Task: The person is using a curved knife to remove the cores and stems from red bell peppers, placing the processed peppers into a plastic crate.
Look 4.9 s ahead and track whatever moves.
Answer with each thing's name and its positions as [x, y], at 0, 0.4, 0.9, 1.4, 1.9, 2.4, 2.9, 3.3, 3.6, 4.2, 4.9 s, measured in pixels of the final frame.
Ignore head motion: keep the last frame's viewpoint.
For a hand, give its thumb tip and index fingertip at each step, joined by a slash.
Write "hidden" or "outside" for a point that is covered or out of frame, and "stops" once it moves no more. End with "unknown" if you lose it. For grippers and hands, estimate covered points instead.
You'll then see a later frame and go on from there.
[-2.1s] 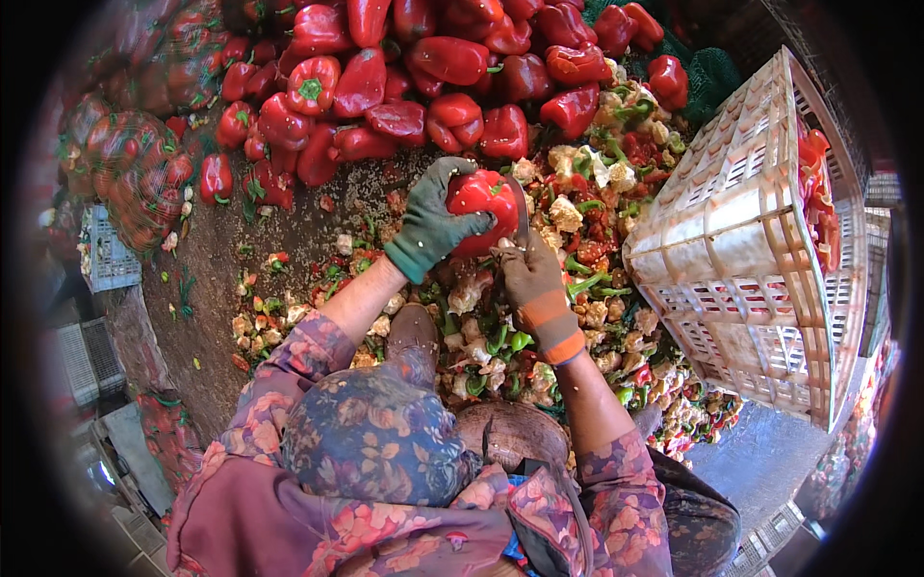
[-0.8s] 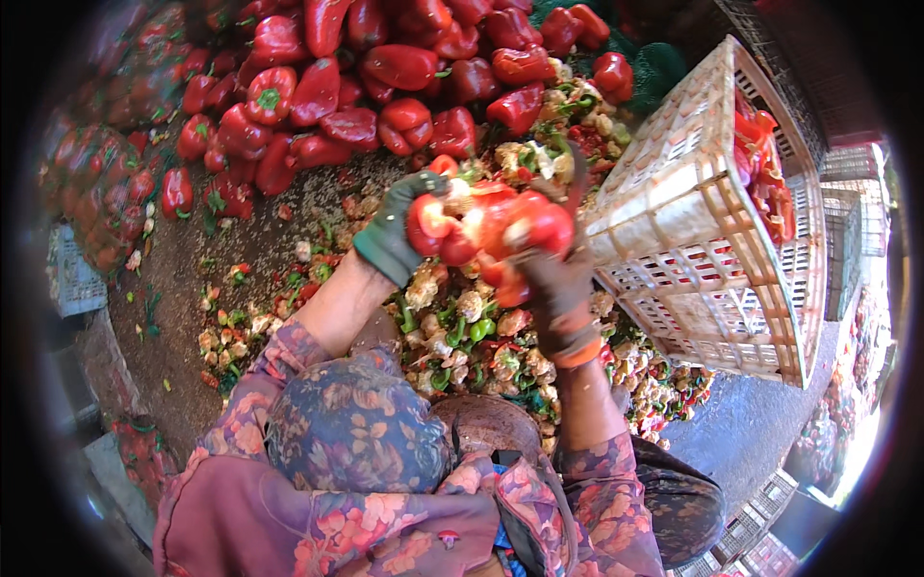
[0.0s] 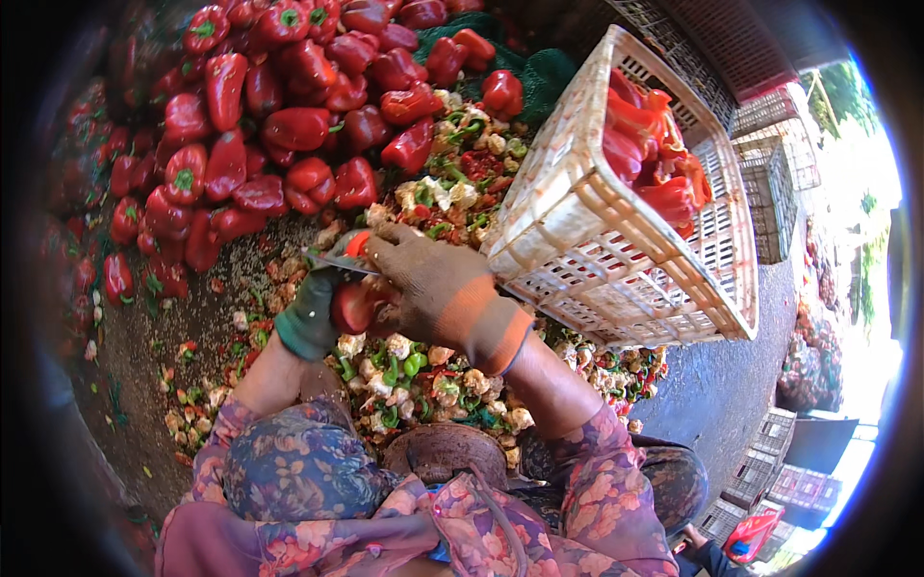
curved knife: [346, 264] [393, 224] [443, 252] [438, 253] [468, 202] [406, 229] [420, 220] [451, 212] [433, 218] [387, 232] [370, 264]
red bell pepper: [358, 293] [380, 293] [329, 161] [676, 178] hidden hidden hidden hidden hidden hidden hidden
red bell pepper: [409, 147] [409, 147] [409, 147] [419, 142] [395, 225] [364, 243] [378, 271] [405, 265] [370, 241] [385, 301] [373, 323]
left hand: [349, 263]/[375, 243] [368, 282]/[393, 255] [311, 132]/[347, 107] [423, 169]/[396, 138] [362, 239]/[374, 183] [374, 246]/[352, 201] [365, 249]/[364, 213] [391, 243]/[380, 203] [357, 197]/[367, 197] [391, 238]/[407, 214] [377, 279]/[386, 274]
right hand: [378, 299]/[371, 243] [394, 283]/[408, 246] [413, 300]/[416, 284] [421, 290]/[426, 287] [435, 228]/[424, 216] [396, 265]/[393, 259] [390, 280]/[390, 245] [410, 266]/[413, 243] [425, 287]/[443, 251] [402, 282]/[386, 222] [388, 276]/[385, 253]

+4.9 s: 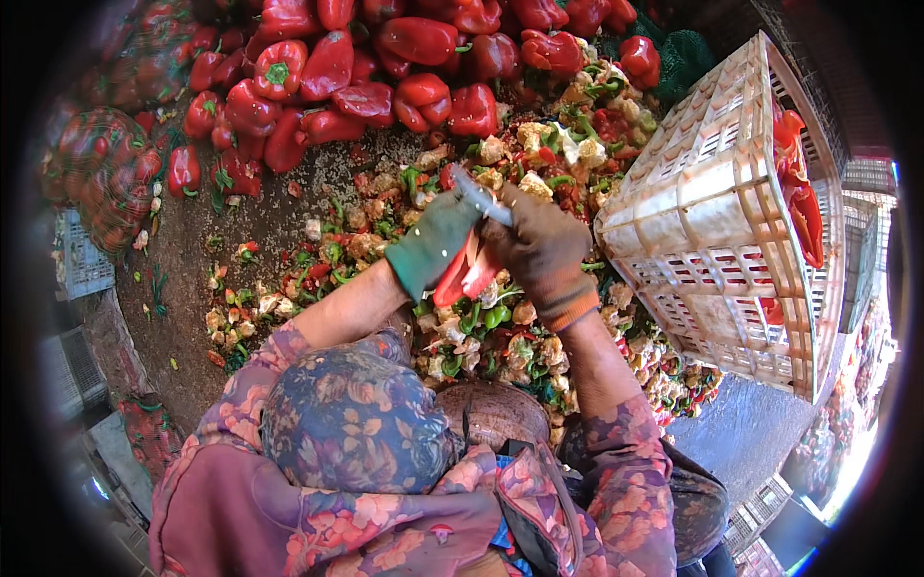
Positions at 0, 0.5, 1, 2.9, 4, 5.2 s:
curved knife: [484, 199] [595, 170] [566, 197] [559, 144] [528, 200] [660, 106]
red bell pepper: [468, 263] [449, 243] [817, 215] hidden hidden hidden
red bell pepper: [552, 52] [552, 52] [552, 52] [508, 192] [493, 241] [863, 210]
left hand: [487, 217]/[496, 214] [455, 178]/[467, 186] [566, 228]/[558, 209] [520, 184]/[513, 150] [491, 197]/[521, 187] [446, 62]/[459, 26]
right hand: [500, 217]/[504, 192] [553, 197]/[556, 188] [542, 254]/[528, 207] [512, 200]/[541, 148] [512, 236]/[527, 203] [648, 161]/[621, 148]

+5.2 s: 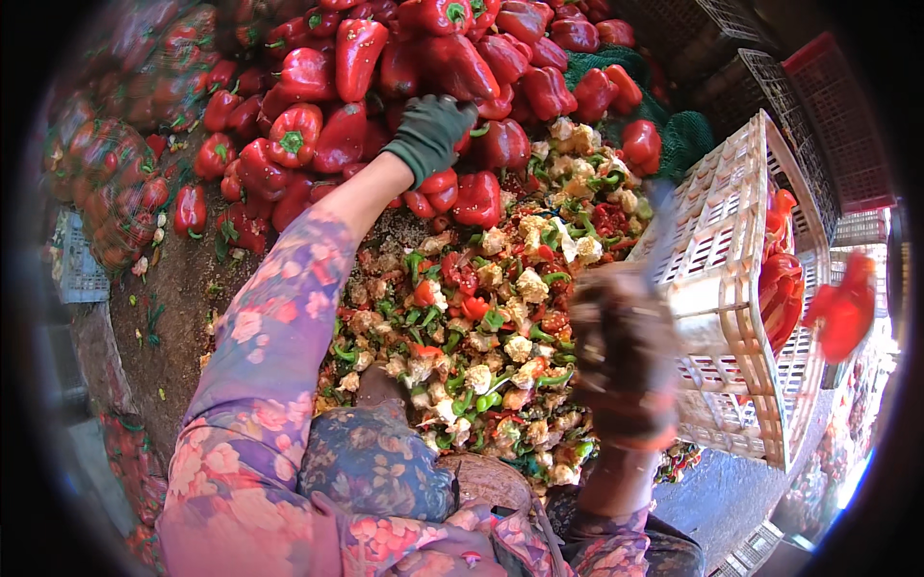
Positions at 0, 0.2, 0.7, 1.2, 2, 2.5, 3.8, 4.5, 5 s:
curved knife: [661, 231] [543, 242] [556, 248] [570, 256] [534, 297] hidden [548, 300] [553, 282] [587, 285]
red bell pepper: [448, 133] [479, 186] [480, 222] [502, 316] [485, 348] [469, 351] [717, 278] hidden hidden
red bell pepper: hidden hidden hidden [478, 164] [478, 164] [478, 164] [478, 164] [490, 186] [494, 239]
left hand: [456, 142]/[471, 106] [486, 210]/[476, 138] [449, 207]/[461, 169] [494, 281]/[504, 243] [491, 276]/[542, 299] [475, 300]/[501, 325] [672, 190]/[701, 169] [480, 217]/[493, 165] [492, 246]/[494, 194]
right hand: [643, 286]/[619, 270] [527, 276]/[524, 276] [507, 342]/[521, 332] [514, 311]/[516, 276] [517, 341]/[539, 277] [493, 323]/[517, 296] [517, 327]/[520, 322] [534, 308]/[528, 305] [529, 310]/[541, 293]

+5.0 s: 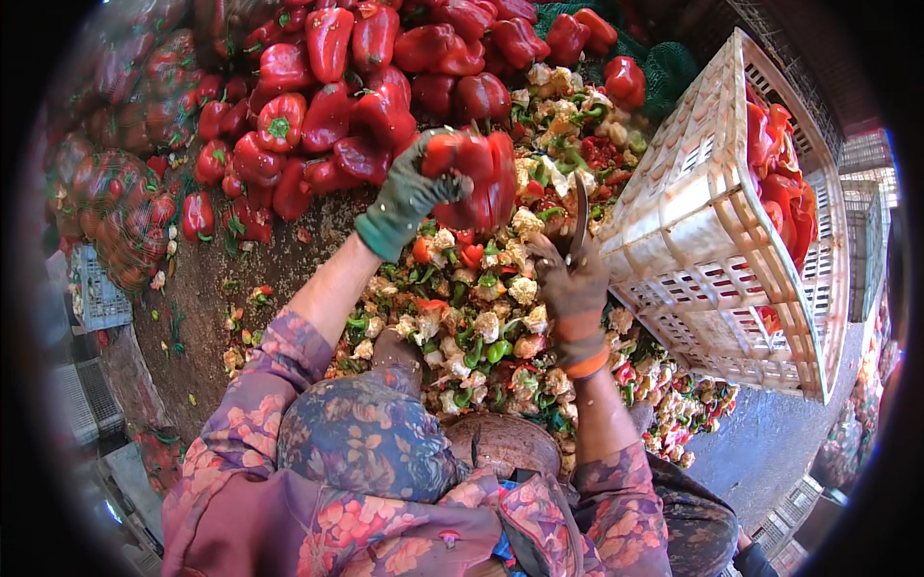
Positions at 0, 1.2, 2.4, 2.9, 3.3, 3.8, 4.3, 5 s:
curved knife: [580, 216] [592, 207] hidden [528, 232] [549, 205] [582, 160] [521, 241] [577, 209]
red bell pepper: [474, 179] [497, 252] [480, 273] [467, 264] [584, 225] [733, 42] hidden hidden
red bell pepper: [383, 120] [383, 120] [383, 120] [383, 120] [383, 120] [374, 111] [362, 140] [440, 231]
left hand: [472, 184]/[469, 139] [485, 206]/[530, 199] [475, 242]/[498, 245] [457, 224]/[482, 217] [399, 179]/[391, 168] [416, 126]/[388, 102] [429, 158]/[420, 116] [415, 178]/[465, 167]
right hand: [524, 249]/[536, 231] [526, 242]/[543, 218] [508, 249]/[522, 239] [490, 265]/[491, 252] [648, 227]/[654, 204] [588, 206]/[572, 196] [485, 268]/[489, 261] [509, 252]/[517, 227]

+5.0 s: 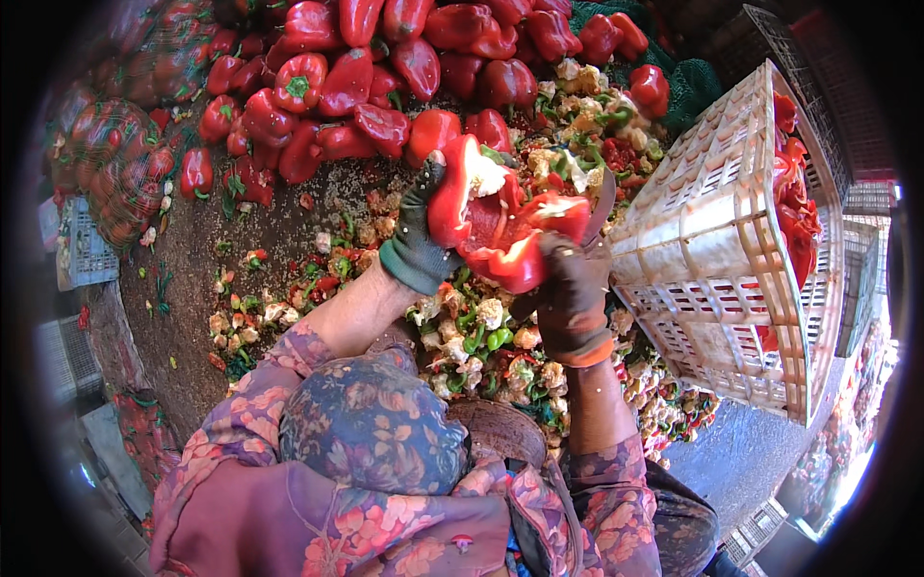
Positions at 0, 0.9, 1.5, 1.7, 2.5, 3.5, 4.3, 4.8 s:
curved knife: [601, 209] [597, 214] [595, 216] [586, 225] [555, 225] [491, 273] [562, 208] [790, 280]
red bell pepper: [498, 216] [492, 271] [477, 269] [510, 225] hidden hidden hidden hidden
red bell pepper: [489, 130] [489, 130] [489, 130] [489, 130] [472, 125] [504, 180] [503, 235] [495, 165]
left hand: [442, 157]/[492, 153] [524, 235]/[535, 228] [473, 222]/[491, 226] [467, 174]/[492, 165] [478, 156]/[473, 108] [485, 143]/[491, 133] [468, 180]/[484, 179] [443, 120]/[475, 125]
right hand: [529, 244]/[538, 219] [502, 266]/[517, 221] [566, 236]/[584, 193] [539, 257]/[540, 243] [558, 237]/[546, 233] [499, 293]/[500, 272] [504, 255]/[530, 226] [672, 263]/[709, 248]

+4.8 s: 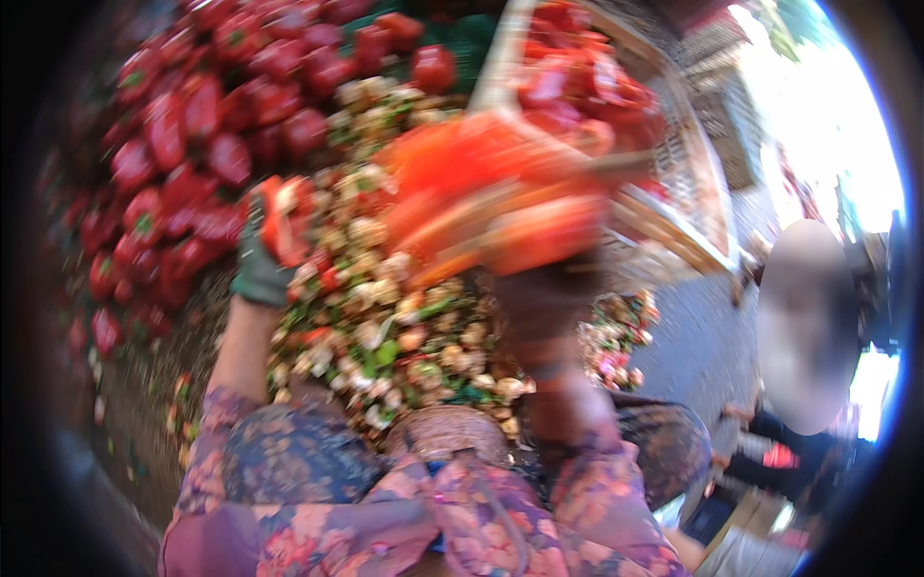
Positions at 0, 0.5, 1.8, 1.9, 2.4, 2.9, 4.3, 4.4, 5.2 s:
curved knife: [606, 167] [379, 240] hidden hidden [363, 237] [373, 214] hidden hidden [367, 202]
red bell pepper: [286, 219] [349, 292] [678, 142] hidden hidden hidden hidden hidden hidden
red bell pepper: [269, 210] [269, 210] [276, 205] [281, 210] [309, 257] [322, 263] [222, 248] [203, 254] [323, 276]
left hand: [264, 192]/[292, 183] [331, 245]/[384, 239] [292, 226]/[270, 184] [295, 230]/[275, 189] [330, 284]/[297, 229] [329, 290]/[293, 230] [238, 211]/[285, 175] [224, 219]/[266, 179] [325, 264]/[328, 241]
right hand: [465, 220]/[493, 187] [374, 272]/[368, 242] [575, 181]/[536, 127] [544, 175]/[492, 135] [373, 286]/[366, 276] [363, 275]/[363, 230] [481, 179]/[485, 118] [583, 128]/[583, 89] [344, 265]/[360, 251]

